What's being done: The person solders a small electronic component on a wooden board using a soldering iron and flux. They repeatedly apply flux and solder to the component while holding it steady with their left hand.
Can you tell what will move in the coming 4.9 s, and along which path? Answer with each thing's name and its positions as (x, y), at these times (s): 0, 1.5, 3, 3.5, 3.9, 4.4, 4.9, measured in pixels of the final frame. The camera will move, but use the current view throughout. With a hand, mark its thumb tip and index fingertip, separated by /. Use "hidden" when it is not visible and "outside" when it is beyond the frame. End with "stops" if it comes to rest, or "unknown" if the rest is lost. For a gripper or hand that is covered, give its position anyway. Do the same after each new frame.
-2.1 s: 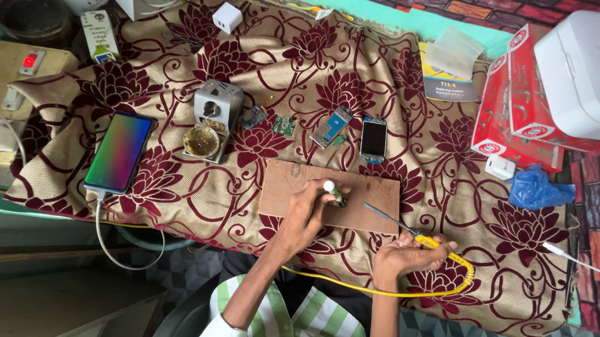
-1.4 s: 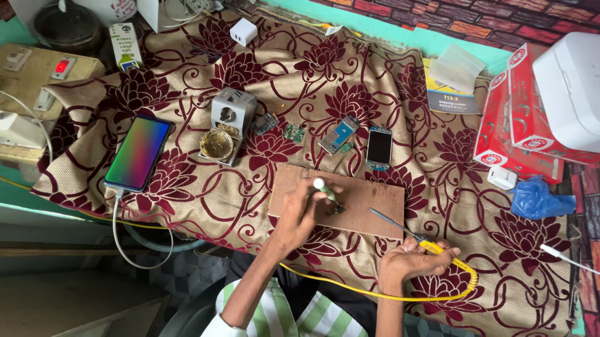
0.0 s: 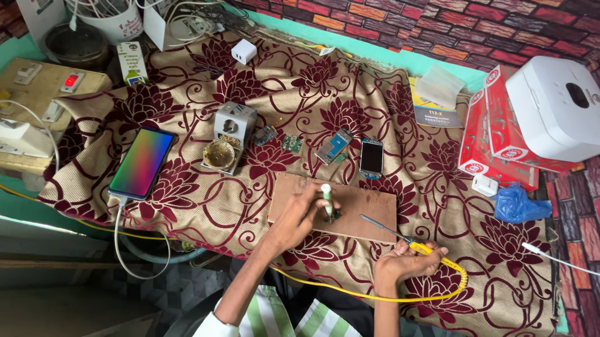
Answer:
yellow soldering iron: (420, 248) (418, 248) (411, 242) stops
green and white pen-shaped tool: (328, 199) (318, 193) (323, 195) (325, 195) (328, 197) stops
left hand: (318, 202)/(329, 190) (314, 192)/(317, 183) (319, 196)/(324, 188) (321, 195)/(325, 187) (321, 201)/(329, 192) stops
right hand: (449, 250)/(426, 246) (446, 247)/(426, 247) (437, 241)/(415, 243) (435, 239)/(414, 242) stops

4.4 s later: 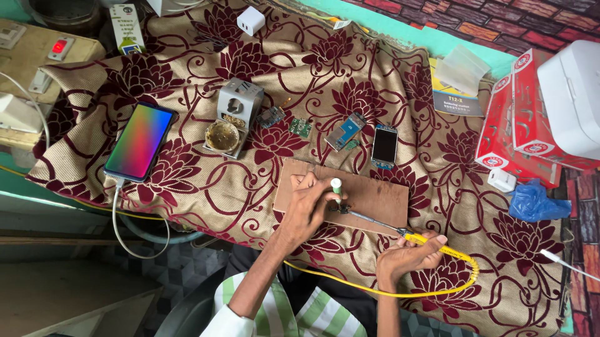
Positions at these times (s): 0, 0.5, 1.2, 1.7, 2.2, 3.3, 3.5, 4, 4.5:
yellow soldering iron: (416, 239) (416, 238) (417, 236) (415, 236) (414, 238) (389, 234) (386, 231) (402, 255) (431, 229)
green and white pen-shaped tool: (337, 191) (337, 191) (340, 188) (339, 188) (339, 192) (335, 189) (335, 190) (314, 184) (321, 191)
left hand: (325, 197)/(338, 181) (327, 197)/(338, 183) (327, 198)/(339, 180) (328, 194)/(339, 178) (326, 199)/(339, 184) (324, 197)/(335, 187) (326, 195)/(337, 182) (308, 183)/(319, 178) (318, 192)/(317, 181)
right hand: (446, 238)/(423, 241) (445, 237)/(421, 241) (449, 234)/(425, 239) (446, 235)/(424, 238) (442, 236)/(421, 239) (389, 223)/(384, 226) (382, 222)/(380, 223) (410, 256)/(408, 247) (453, 237)/(436, 229)

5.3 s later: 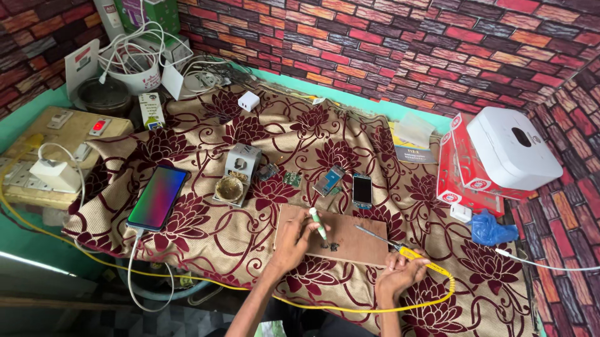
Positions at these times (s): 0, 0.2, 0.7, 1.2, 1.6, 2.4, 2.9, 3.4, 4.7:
yellow soldering iron: (410, 254) (409, 254) (408, 258) (396, 261) (398, 264) (399, 263) (398, 262) (396, 262) (383, 242)
green and white pen-shaped tool: (319, 223) (320, 219) (318, 215) (325, 212) (323, 210) (324, 213) (324, 213) (325, 214) (330, 213)
left hand: (316, 221)/(322, 217) (318, 218)/(318, 217) (315, 212)/(318, 214) (323, 211)/(324, 209) (322, 209)/(320, 205) (323, 214)/(325, 208) (324, 215)/(324, 211) (321, 215)/(326, 210) (321, 218)/(327, 206)
right hand: (431, 261)/(413, 250) (430, 265)/(414, 251) (431, 263)/(412, 255) (417, 259)/(399, 261) (422, 265)/(402, 265) (422, 262)/(405, 264) (421, 260)/(404, 262) (419, 259)/(402, 262) (389, 231)/(385, 240)

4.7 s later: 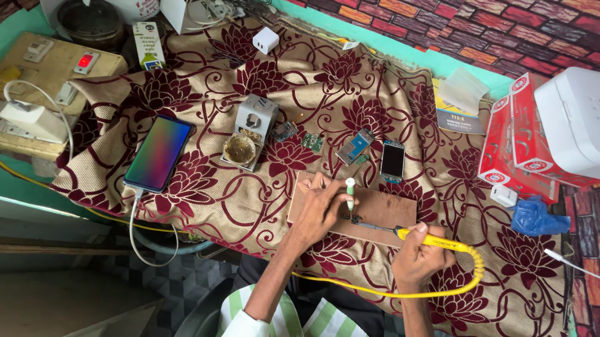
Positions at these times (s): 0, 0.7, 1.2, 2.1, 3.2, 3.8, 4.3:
yellow soldering iron: (412, 236) (403, 233) (405, 231) (406, 231) (414, 229) (451, 263) (422, 257)
left hand: (340, 197)/(349, 184) (340, 196)/(351, 183) (339, 195)/(352, 188) (340, 201)/(352, 195) stops
right hand: (423, 224)/(416, 233) (403, 224)/(400, 227) (405, 221)/(402, 223) (402, 223)/(402, 225) (410, 226)/(409, 223) (478, 265)/(454, 266) (446, 253)/(425, 255)

